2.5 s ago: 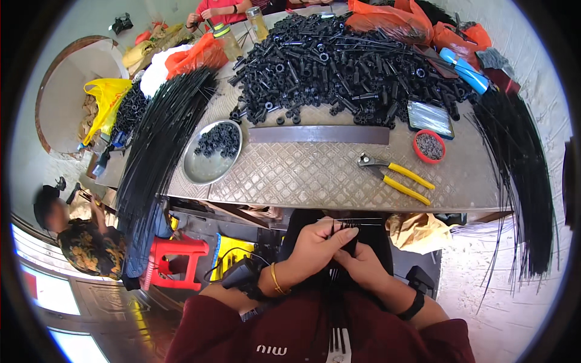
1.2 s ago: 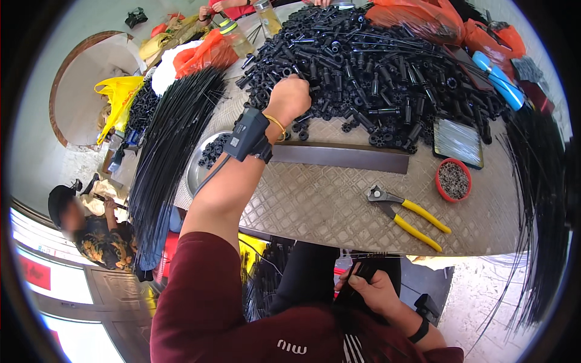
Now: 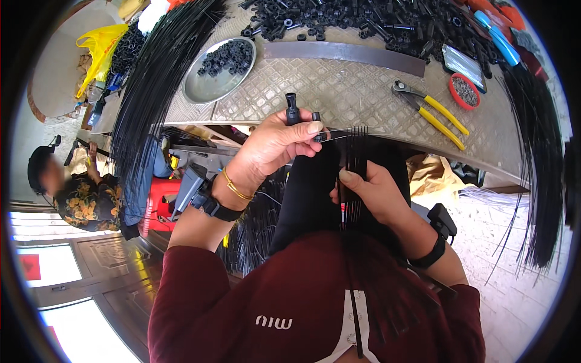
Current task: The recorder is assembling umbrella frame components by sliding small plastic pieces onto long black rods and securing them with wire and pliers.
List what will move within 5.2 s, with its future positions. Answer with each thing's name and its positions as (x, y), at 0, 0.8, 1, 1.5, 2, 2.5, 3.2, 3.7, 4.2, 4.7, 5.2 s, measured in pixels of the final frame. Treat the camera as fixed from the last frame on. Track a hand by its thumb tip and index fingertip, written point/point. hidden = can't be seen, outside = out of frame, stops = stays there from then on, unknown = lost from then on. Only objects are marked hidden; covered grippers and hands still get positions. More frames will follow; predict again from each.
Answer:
bundle of black umbrella ribs threaded with wire: (353, 177) (351, 181) (350, 183) (351, 183) (352, 184) (351, 186) (353, 184) (354, 182) (356, 180) (345, 180) (341, 182)
short black plastic notch tube: (318, 127) (326, 131) (328, 130) (330, 133) (330, 133) (332, 137) (339, 132) (341, 130) (346, 131) (329, 129) (326, 138)
long black plastic runner sleeve: (292, 110) (294, 114) (299, 137) (303, 149) (304, 146) (298, 144) (301, 132) (307, 134) (298, 117) (310, 84) (322, 101)
left hand: (314, 124)/(310, 116) (311, 125)/(320, 126) (325, 153)/(330, 134) (337, 162)/(331, 129) (338, 161)/(325, 138) (335, 163)/(333, 125) (338, 154)/(335, 122) (338, 153)/(333, 132) (293, 121)/(313, 106) (311, 81)/(317, 81) (320, 103)/(336, 96)
right hand: (343, 172)/(341, 176) (340, 177)/(337, 182) (339, 179)/(336, 183) (335, 185)/(335, 188) (333, 187)/(338, 189) (335, 181)/(336, 183) (345, 166)/(335, 158) (350, 161)/(338, 150) (353, 161)/(342, 152) (338, 159)/(328, 150) (336, 154)/(328, 150)

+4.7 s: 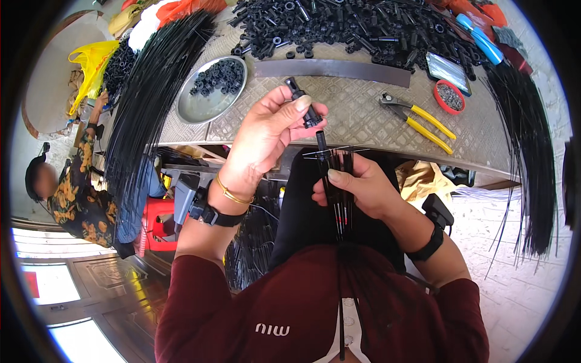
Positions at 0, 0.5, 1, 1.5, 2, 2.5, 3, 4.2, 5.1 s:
bundle of black umbrella ribs threaded with wire: (340, 192) (336, 195) (339, 196) (340, 204) (343, 205) (353, 203) (336, 185) (304, 186) (301, 175)
short black plastic notch tube: (322, 145) (320, 154) (319, 156) (313, 164) (329, 176) (340, 173) hidden hidden hidden
long black plastic runner sleeve: (303, 103) (314, 119) (311, 127) (305, 136) (316, 145) (332, 141) (329, 127) (300, 140) (291, 124)
left hand: (304, 100)/(309, 99) (314, 121)/(327, 113) (309, 135)/(319, 116) (317, 171)/(311, 149) (326, 186)/(324, 154) (335, 183)/(336, 133) (319, 167)/(322, 148) (321, 171)/(311, 150) (272, 144)/(300, 127)
right hand: (332, 174)/(322, 165) (330, 169)/(322, 165) (331, 174)/(320, 166) (324, 182)/(318, 174) (333, 183)/(323, 185) (345, 184)/(326, 175) (332, 168)/(321, 154) (322, 187)/(323, 177) (311, 161)/(318, 167)

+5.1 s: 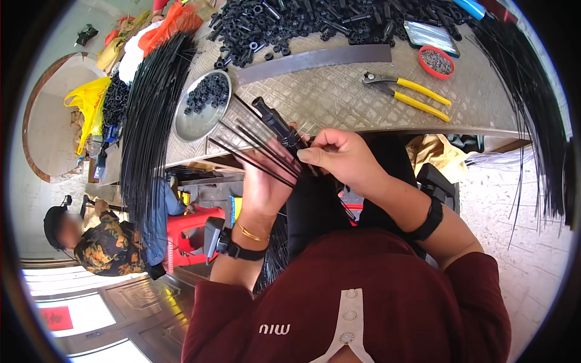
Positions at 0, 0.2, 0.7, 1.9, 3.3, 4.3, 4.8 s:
bundle of black umbrella ribs threaded with wire: (295, 171) (273, 168) (267, 175) (285, 167) (295, 152) (289, 158) (288, 171)
long black plastic runner sleeve: (276, 123) (253, 136) (250, 142) (272, 149) (291, 134) (293, 146) (297, 163)
yellow-handled pliers: (402, 91) (402, 91) (402, 91) (402, 91) (401, 86) (357, 139) (370, 177)
left hand: (259, 146)/(286, 124) (305, 169)/(287, 146) (290, 161)/(283, 156) (306, 163)/(293, 152) (329, 163)/(311, 143) (330, 172)/(308, 150) (332, 200)/(315, 161)
right hand: (302, 156)/(312, 160) (286, 170)/(297, 162) (291, 172)/(301, 164) (307, 159)/(306, 146) (410, 100)/(416, 90) (389, 139)/(375, 124) (390, 191)/(383, 191)

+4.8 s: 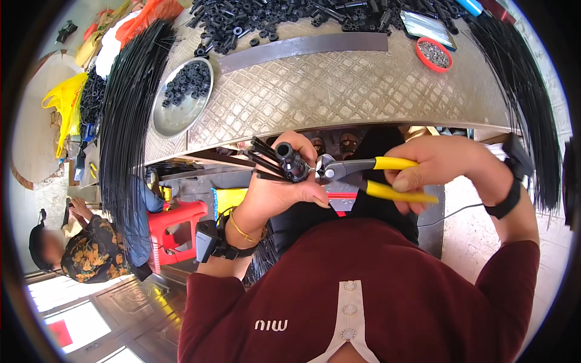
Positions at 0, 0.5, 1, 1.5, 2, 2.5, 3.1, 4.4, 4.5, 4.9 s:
bundle of black umbrella ribs threaded with wire: (281, 170) (280, 164) (289, 162) (294, 165) (294, 166) (291, 166) (287, 162) (271, 145) (271, 145) (268, 156)
long black plastic runner sleeve: (290, 161) (290, 155) (304, 154) (307, 157) (307, 163) (304, 164) (300, 160) (253, 117) (253, 117) (273, 145)
yellow-handled pliers: (370, 175) (369, 180) (377, 185) (372, 194) (373, 190) (374, 191) (374, 187) (343, 130) (343, 130) (359, 170)
left hand: (330, 201)/(311, 157) (332, 198)/(323, 152) (339, 194)/(330, 154) (338, 208)/(335, 153) (346, 201)/(341, 168) (343, 200)/(340, 170) (347, 195)/(338, 166) (249, 144)/(297, 117) (249, 145)/(298, 118) (319, 183)/(325, 138)
right hand: (392, 190)/(382, 188) (409, 204)/(369, 176) (411, 212)/(373, 174) (394, 206)/(388, 219) (399, 199)/(397, 216) (397, 201)/(391, 215) (389, 198)/(382, 209) (391, 132)/(374, 110) (392, 132)/(375, 112) (388, 181)/(381, 184)

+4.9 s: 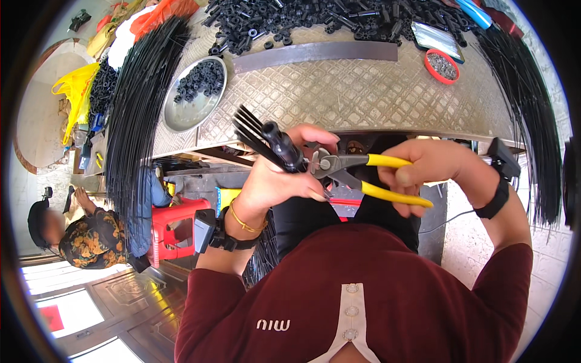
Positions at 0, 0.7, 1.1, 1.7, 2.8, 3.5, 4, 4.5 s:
bundle of black umbrella ribs threaded with wire: (277, 156) (269, 153) (274, 151) (297, 162) (290, 152) (285, 147) (281, 141) (257, 120)
long black plastic runner sleeve: (282, 145) (273, 143) (275, 140) (308, 157) (302, 138) (288, 128) (281, 115) (230, 92)
yellow-handled pliers: (363, 173) (350, 169) (354, 165) (370, 192) (358, 190) (351, 186) (356, 153) (400, 84)
left hand: (324, 184)/(333, 142) (326, 185)/(317, 153) (323, 180)/(313, 149) (336, 200)/(329, 164) (284, 162)/(336, 159) (269, 156)/(325, 149) (273, 140)/(320, 135) (220, 108)/(285, 86)
right hand: (391, 187)/(384, 190) (389, 201)/(362, 152) (390, 185)/(361, 140) (395, 207)/(367, 178) (378, 198)/(374, 215) (357, 200)/(357, 215) (385, 171)/(378, 158) (424, 101)/(415, 85)

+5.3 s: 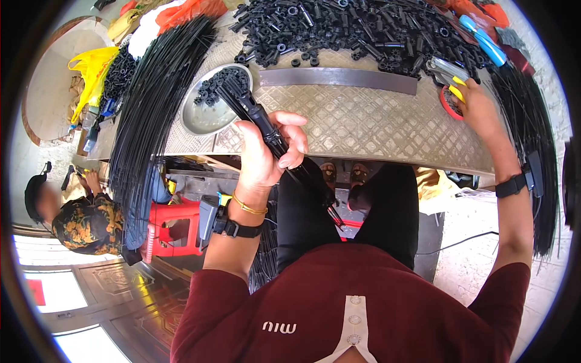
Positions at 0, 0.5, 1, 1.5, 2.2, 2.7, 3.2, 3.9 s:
bundle of black umbrella ribs threaded with wire: (276, 147) (295, 146) (329, 171) (274, 177) (324, 198) (338, 177) (339, 176) (319, 179)
long black plastic runner sleeve: (259, 118) (287, 127) (343, 161) (283, 168) (332, 166) (352, 146) (350, 147) (327, 167)
yellow-handled pliers: (451, 83) (459, 81) (387, 121) (345, 142) (418, 151) (387, 144) (385, 143) (375, 151)
left hand: (229, 122)/(302, 121) (263, 137)/(326, 132) (324, 188)/(370, 144) (275, 184)/(325, 158) (312, 197)/(369, 169) (342, 165)/(365, 135) (349, 164)/(366, 135) (352, 210)/(349, 142)
right hand: (459, 100)/(458, 89) (462, 99)/(461, 93) (390, 147)/(378, 153) (334, 162)/(338, 146) (402, 180)/(394, 183) (372, 167)/(364, 176) (368, 165)/(362, 178) (365, 189)/(369, 171)

